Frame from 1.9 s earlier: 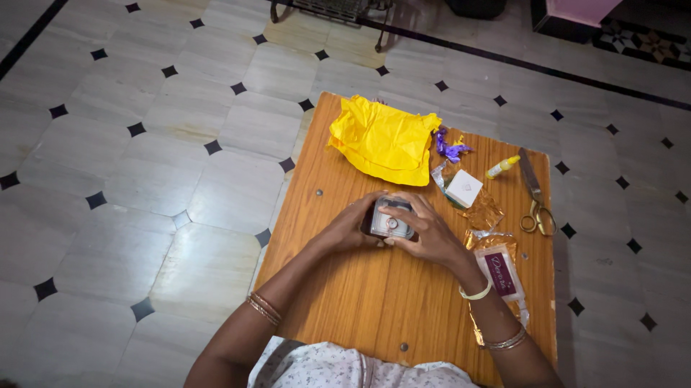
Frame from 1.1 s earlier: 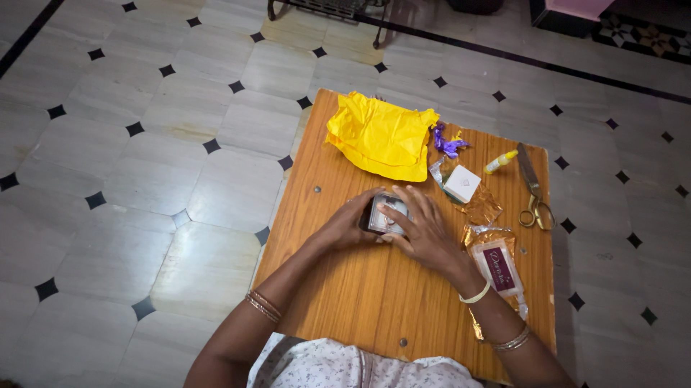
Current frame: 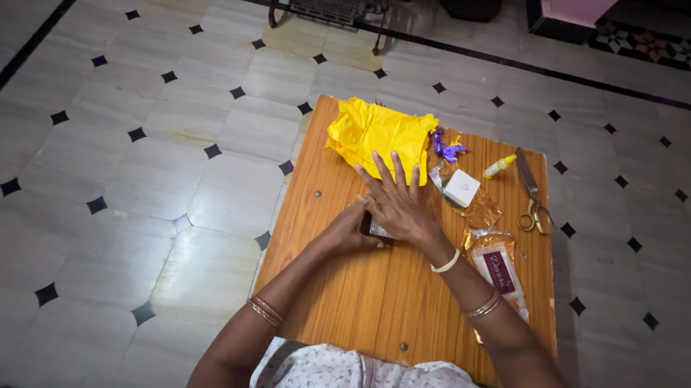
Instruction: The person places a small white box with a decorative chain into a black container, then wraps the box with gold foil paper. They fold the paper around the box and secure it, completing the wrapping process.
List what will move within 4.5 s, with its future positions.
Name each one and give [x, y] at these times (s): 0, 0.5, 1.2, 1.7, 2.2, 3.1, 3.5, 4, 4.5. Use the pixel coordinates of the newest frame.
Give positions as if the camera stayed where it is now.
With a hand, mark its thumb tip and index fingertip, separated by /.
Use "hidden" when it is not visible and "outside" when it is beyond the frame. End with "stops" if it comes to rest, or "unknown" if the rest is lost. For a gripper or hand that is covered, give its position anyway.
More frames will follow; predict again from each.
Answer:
black watch box with clear lid: [380, 224] [378, 228] [375, 229] [391, 225] [360, 162] [388, 152] stops
large gold foil sheet: [494, 278] [494, 278] [494, 278] [494, 278] [494, 278] [494, 278] [494, 278] [496, 294] [495, 291]
left hand: [383, 245]/[383, 203] [384, 248]/[385, 209] [382, 248]/[384, 206] [384, 252]/[387, 197] [363, 194]/[351, 142] [389, 213]/[399, 187] [411, 235]/[419, 221] [456, 209]/[461, 185] [430, 193]/[438, 189]
right hand: [359, 200]/[358, 167] [357, 203]/[355, 168] [357, 206]/[355, 172] [390, 252]/[393, 200] [435, 257]/[434, 227] [473, 227]/[484, 196] [485, 297]/[508, 262] [472, 313]/[493, 283] [467, 312]/[490, 284]

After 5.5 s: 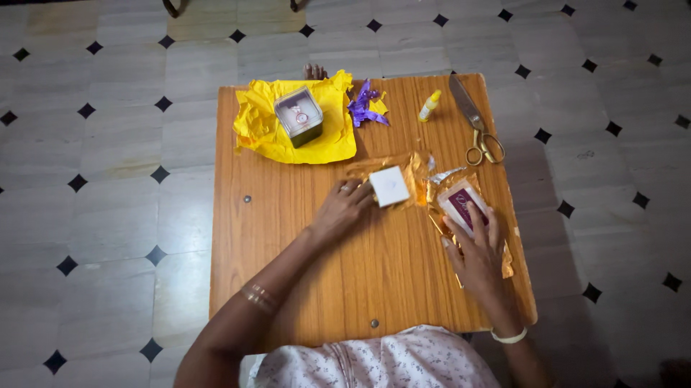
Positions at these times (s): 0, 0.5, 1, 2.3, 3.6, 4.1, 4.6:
small white and teal box: [389, 186] [349, 222] [350, 224] [365, 208] [360, 227] [406, 175] [405, 178]
small gold foil sheet: [402, 181] [366, 219] [357, 222] [357, 222] [357, 222] [352, 220] [351, 223]
clear case with maroon label: [465, 207] [421, 166] [388, 144] [388, 150] stops
large gold foil sheet: [459, 223] [429, 179] [401, 154] [398, 169] stops
left hand: [365, 209]/[374, 194] [321, 240]/[328, 227] [320, 240]/[327, 228] [347, 231]/[339, 196] [355, 224]/[346, 198] [311, 234]/[329, 215] [317, 236]/[333, 222]
right hand: [446, 242]/[447, 219] [420, 199]/[410, 182] [398, 176]/[386, 167] [369, 235]/[371, 181] [363, 238]/[358, 203] [407, 181]/[415, 147] [405, 182]/[414, 153]

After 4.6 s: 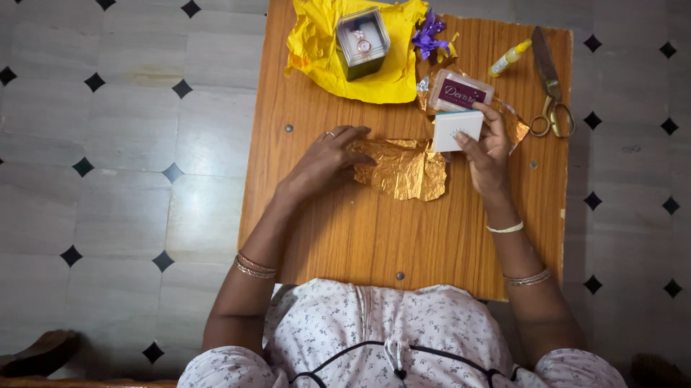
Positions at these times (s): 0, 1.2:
small white and teal box: [458, 131] [399, 166]
left hand: [351, 176]/[371, 164] [357, 138]/[352, 137]
right hand: [458, 135]/[475, 105] [406, 158]/[404, 144]

